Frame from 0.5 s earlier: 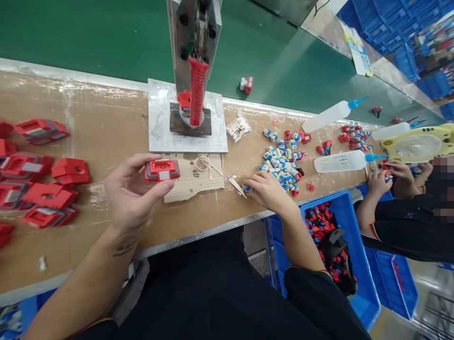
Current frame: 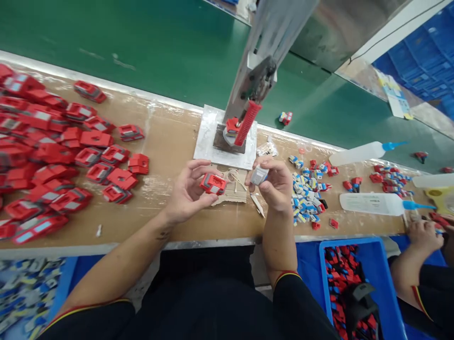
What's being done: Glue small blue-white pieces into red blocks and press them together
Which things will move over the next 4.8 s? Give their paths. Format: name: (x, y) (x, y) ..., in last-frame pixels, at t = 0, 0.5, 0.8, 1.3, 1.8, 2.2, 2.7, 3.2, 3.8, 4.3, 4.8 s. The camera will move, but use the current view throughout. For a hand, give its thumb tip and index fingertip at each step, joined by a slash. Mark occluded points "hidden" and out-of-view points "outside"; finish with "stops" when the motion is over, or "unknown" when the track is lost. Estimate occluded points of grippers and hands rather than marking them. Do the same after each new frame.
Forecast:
red plastic block: (214, 183) (216, 182) (216, 181) (217, 184) (217, 184) (226, 189) (221, 192) (220, 194) (242, 217) (223, 138) (220, 135)
small blue-white piece: (259, 176) (244, 179) (238, 183) (228, 187) (222, 199) (224, 204) (219, 207) (220, 212) (246, 235) hidden hidden
red press lever handle: (248, 123) (248, 123) (248, 123) (248, 123) (248, 123) (248, 123) (248, 123) (248, 123) (248, 123) (247, 123) outside
left hand: (219, 197)/(212, 168) (218, 196)/(218, 169) (222, 196)/(218, 172) (218, 194)/(221, 172) (222, 214)/(218, 173) (221, 215)/(219, 176) (219, 230)/(214, 183) (222, 234)/(217, 189) (250, 240)/(238, 208) (222, 158)/(226, 144) (216, 154)/(224, 141)
right hand: (260, 189)/(260, 170) (242, 188)/(248, 177) (231, 190)/(235, 173) (228, 191)/(224, 181) (217, 214)/(237, 171) (224, 215)/(227, 178) (218, 219)/(221, 180) (220, 226)/(216, 187) (282, 199)/(244, 209) (246, 148)/(226, 143) unknown

